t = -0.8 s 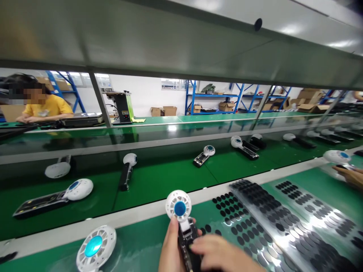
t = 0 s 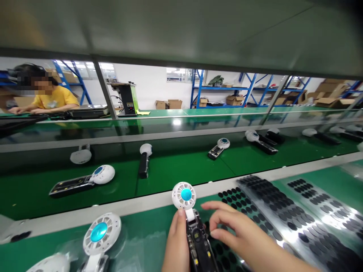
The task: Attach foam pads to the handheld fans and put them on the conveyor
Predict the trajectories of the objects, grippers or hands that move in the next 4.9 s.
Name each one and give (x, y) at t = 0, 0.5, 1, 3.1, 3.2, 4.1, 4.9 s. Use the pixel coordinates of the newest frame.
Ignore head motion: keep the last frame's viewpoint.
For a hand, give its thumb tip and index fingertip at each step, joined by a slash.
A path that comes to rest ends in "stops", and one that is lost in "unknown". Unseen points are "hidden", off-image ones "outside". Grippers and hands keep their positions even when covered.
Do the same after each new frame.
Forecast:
white and black handheld fan: (192, 225) (190, 223) (190, 223) (233, 154) stops
white and black handheld fan: (145, 159) (145, 159) (145, 159) (175, 155) (178, 155) (197, 220) (201, 212)
right hand: (214, 231)/(213, 236) (203, 233)/(201, 239) (201, 232)/(202, 238) (175, 170)/(176, 165) (177, 167)/(178, 165) (220, 237)/(207, 233) (202, 212)/(201, 218)

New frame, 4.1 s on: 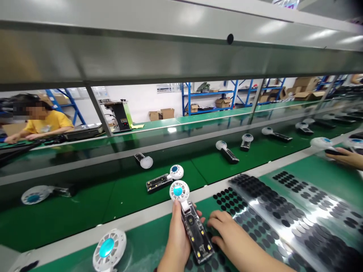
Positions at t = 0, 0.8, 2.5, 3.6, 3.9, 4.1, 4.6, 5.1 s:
white and black handheld fan: (190, 221) (190, 213) (218, 152) stops
white and black handheld fan: (144, 160) (144, 160) (171, 153) (184, 215) (177, 218) (179, 217) (181, 216) (179, 214)
left hand: (178, 199)/(192, 205) (182, 199)/(184, 192) unknown
right hand: (219, 237)/(207, 235) (198, 215)/(198, 221) (174, 161)/(176, 156) (201, 206)/(194, 198) (210, 239)/(201, 237) (211, 240)/(204, 238) (190, 217)/(190, 222) (191, 219)/(190, 223)

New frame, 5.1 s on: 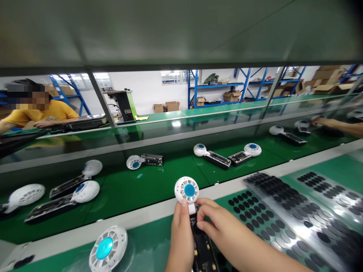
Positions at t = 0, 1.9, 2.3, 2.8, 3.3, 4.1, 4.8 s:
white and black handheld fan: (245, 154) (265, 147) (265, 142) (239, 165) (180, 219) stops
white and black handheld fan: (194, 223) (225, 143) stops
right hand: (202, 222)/(202, 228) (244, 143)/(246, 139) (269, 156)/(271, 162) (209, 217)/(202, 213) (210, 228)/(199, 225) (189, 215)/(190, 221) (191, 217)/(190, 220)

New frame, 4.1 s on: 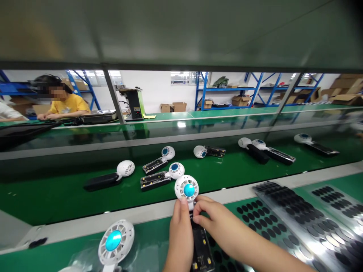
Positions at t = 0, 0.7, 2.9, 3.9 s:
white and black handheld fan: (193, 221) (193, 218) (249, 155) (249, 155)
white and black handheld fan: (209, 152) (209, 152) (196, 223) (185, 222)
left hand: (183, 196)/(190, 196) (183, 196)/(191, 198) (179, 197)/(198, 205) (173, 192)/(180, 193)
right hand: (196, 216)/(198, 223) (197, 219)/(197, 222) (216, 233)/(203, 234) (195, 216)/(196, 221)

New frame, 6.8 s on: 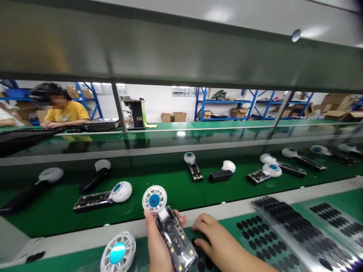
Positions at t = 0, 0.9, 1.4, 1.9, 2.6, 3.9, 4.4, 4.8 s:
white and black handheld fan: (169, 228) (162, 227) (186, 235) (188, 236) (189, 236) (257, 166) stops
white and black handheld fan: (222, 172) (222, 172) (222, 172) (222, 172) (222, 172) (270, 163) (227, 216) (176, 239)
left hand: (148, 208)/(170, 211) (148, 208)/(171, 210) (178, 211)/(188, 209) (181, 211)/(190, 210) (182, 212)/(190, 211) unknown
right hand: (200, 239)/(192, 234) (203, 249)/(205, 255) (193, 232)/(199, 239) (194, 236)/(198, 240) (196, 241)/(197, 245) (261, 164)/(263, 163) (240, 245)/(240, 247) (210, 260)/(198, 246)

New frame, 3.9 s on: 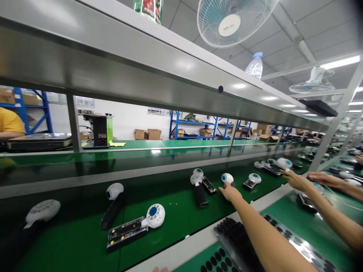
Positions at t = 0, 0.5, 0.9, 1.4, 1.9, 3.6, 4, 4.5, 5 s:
white and black handheld fan: (227, 183) outside outside outside outside outside (159, 208) stops
white and black handheld fan: (137, 227) (137, 227) (137, 227) (137, 227) (137, 227) (137, 227) (204, 203) (205, 205) outside
right hand: (221, 184)/(223, 183) outside outside outside outside (152, 261)/(150, 242) (194, 212)/(193, 207) (210, 213)/(208, 210) unknown

